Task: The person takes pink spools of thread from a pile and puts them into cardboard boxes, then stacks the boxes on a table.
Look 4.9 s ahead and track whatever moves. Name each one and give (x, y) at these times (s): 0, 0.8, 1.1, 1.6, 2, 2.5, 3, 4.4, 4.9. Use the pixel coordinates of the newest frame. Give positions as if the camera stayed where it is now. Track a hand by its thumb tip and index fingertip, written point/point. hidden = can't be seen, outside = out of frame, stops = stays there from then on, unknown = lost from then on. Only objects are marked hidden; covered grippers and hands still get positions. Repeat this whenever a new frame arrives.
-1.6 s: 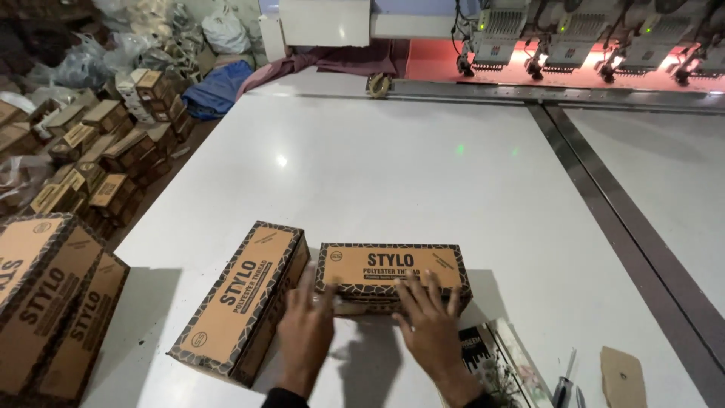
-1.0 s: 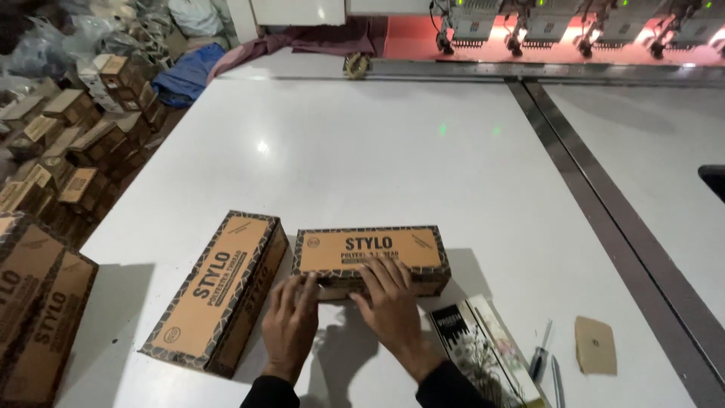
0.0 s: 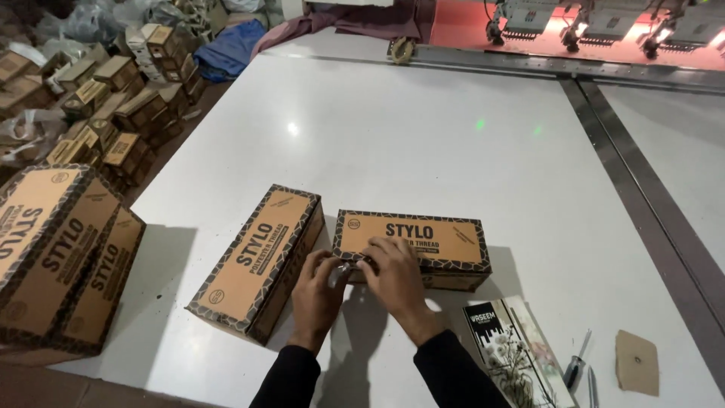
brown STYLO thread box: (411, 247) (408, 240) (410, 238) (407, 233) (408, 235) (406, 238) (405, 239) stops
left hand: (349, 272)/(340, 262) (364, 280)/(367, 257) (363, 268)/(368, 255) (363, 266)/(365, 256) (364, 265)/(367, 258) (354, 269)/(362, 259) (353, 282)/(358, 269) (351, 276)/(348, 264) (344, 265)/(337, 259)
right hand: (359, 266)/(362, 251) (411, 280)/(413, 257) (412, 273)/(413, 259) (373, 267)/(376, 259) (378, 270)/(372, 262) (383, 262)/(375, 255) (401, 251)/(359, 228) (371, 264)/(374, 237) (384, 264)/(385, 249)

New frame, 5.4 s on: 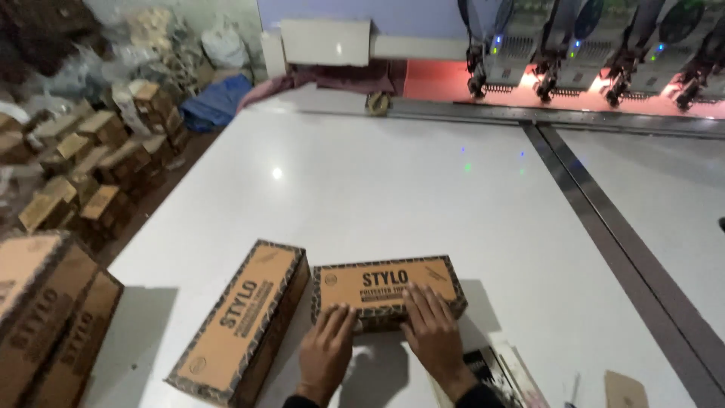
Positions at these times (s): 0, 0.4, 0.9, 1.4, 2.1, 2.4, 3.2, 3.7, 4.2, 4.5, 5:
brown STYLO thread box: (386, 291) (385, 286) (323, 257) (239, 298) (237, 281) (235, 284) stops
clear plastic wrapper: hidden hidden hidden outside (186, 390) (192, 393) outside outside outside outside outside
left hand: (346, 324)/(353, 307) (349, 320)/(352, 318) (262, 374)/(222, 355) (228, 394)/(166, 351) (227, 395)/(168, 337) (229, 399)/(156, 345) outside outside outside outside outside
right hand: (401, 320)/(402, 287) (383, 322)/(352, 265) (325, 296)/(272, 264) (265, 313)/(188, 304) outside/(265, 373) outside/(267, 390) outside outside outside outside outside

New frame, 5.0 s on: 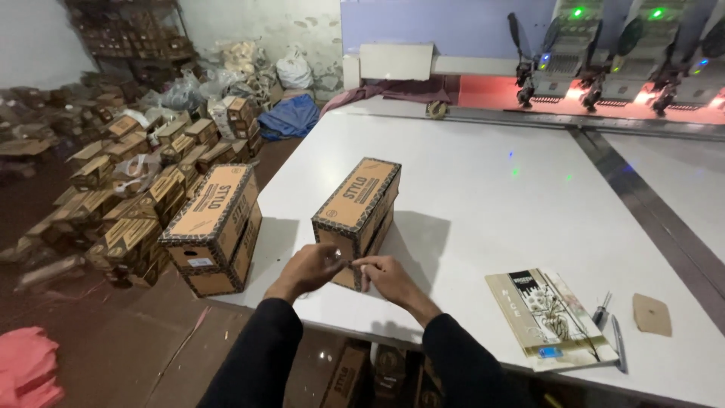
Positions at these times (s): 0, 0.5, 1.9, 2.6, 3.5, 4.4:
clear plastic wrapper: (339, 260) (358, 267) hidden (383, 348) (390, 236) hidden
left hand: (345, 264)/(339, 265) (351, 260)/(349, 261) (338, 298)/(327, 319) (401, 359)/(390, 366) (393, 241)/(388, 244) (395, 244)/(397, 237)
right hand: (365, 270)/(352, 265) (361, 272)/(353, 274) (369, 335)/(369, 346) (390, 264)/(378, 272) (418, 239)/(407, 245) (411, 241)/(400, 240)

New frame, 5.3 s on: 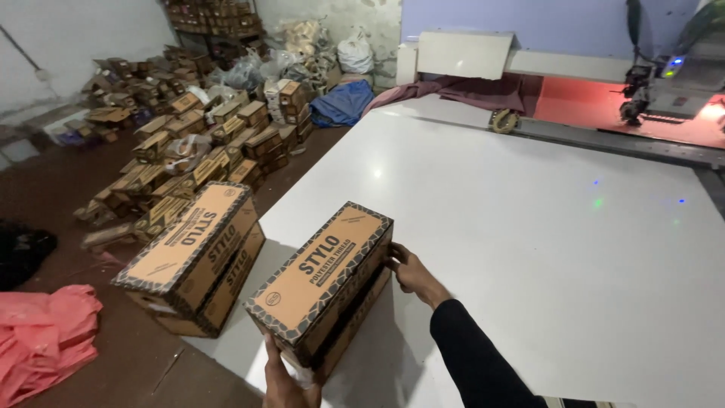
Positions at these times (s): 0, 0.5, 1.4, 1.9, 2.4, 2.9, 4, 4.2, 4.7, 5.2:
brown STYLO thread box: (322, 275) (278, 276) (288, 270) (288, 270) hidden hidden hidden hidden hidden hidden
brown STYLO thread box: (343, 323) (301, 328) (312, 315) (312, 315) hidden hidden hidden hidden hidden hidden
clear plastic wrapper: hidden (250, 386) outside outside hidden hidden hidden hidden hidden hidden
left hand: (324, 368)/(262, 334) (258, 387)/(230, 353) outside outside unknown
right hand: (399, 270)/(386, 243) (363, 273)/(359, 276) outside unknown

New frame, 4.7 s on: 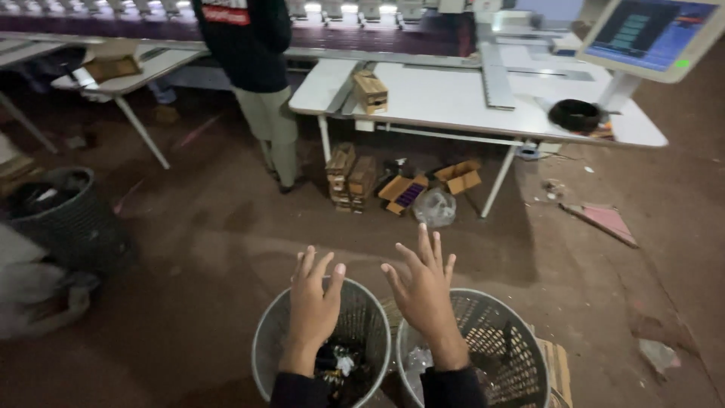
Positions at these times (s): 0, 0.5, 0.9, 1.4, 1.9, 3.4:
left hand: (341, 269)/(335, 255) (254, 276)/(243, 255) (136, 285)/(112, 258) outside outside outside
right hand: (384, 268)/(395, 248) (304, 266)/(322, 220) (197, 270)/(208, 229) outside outside outside

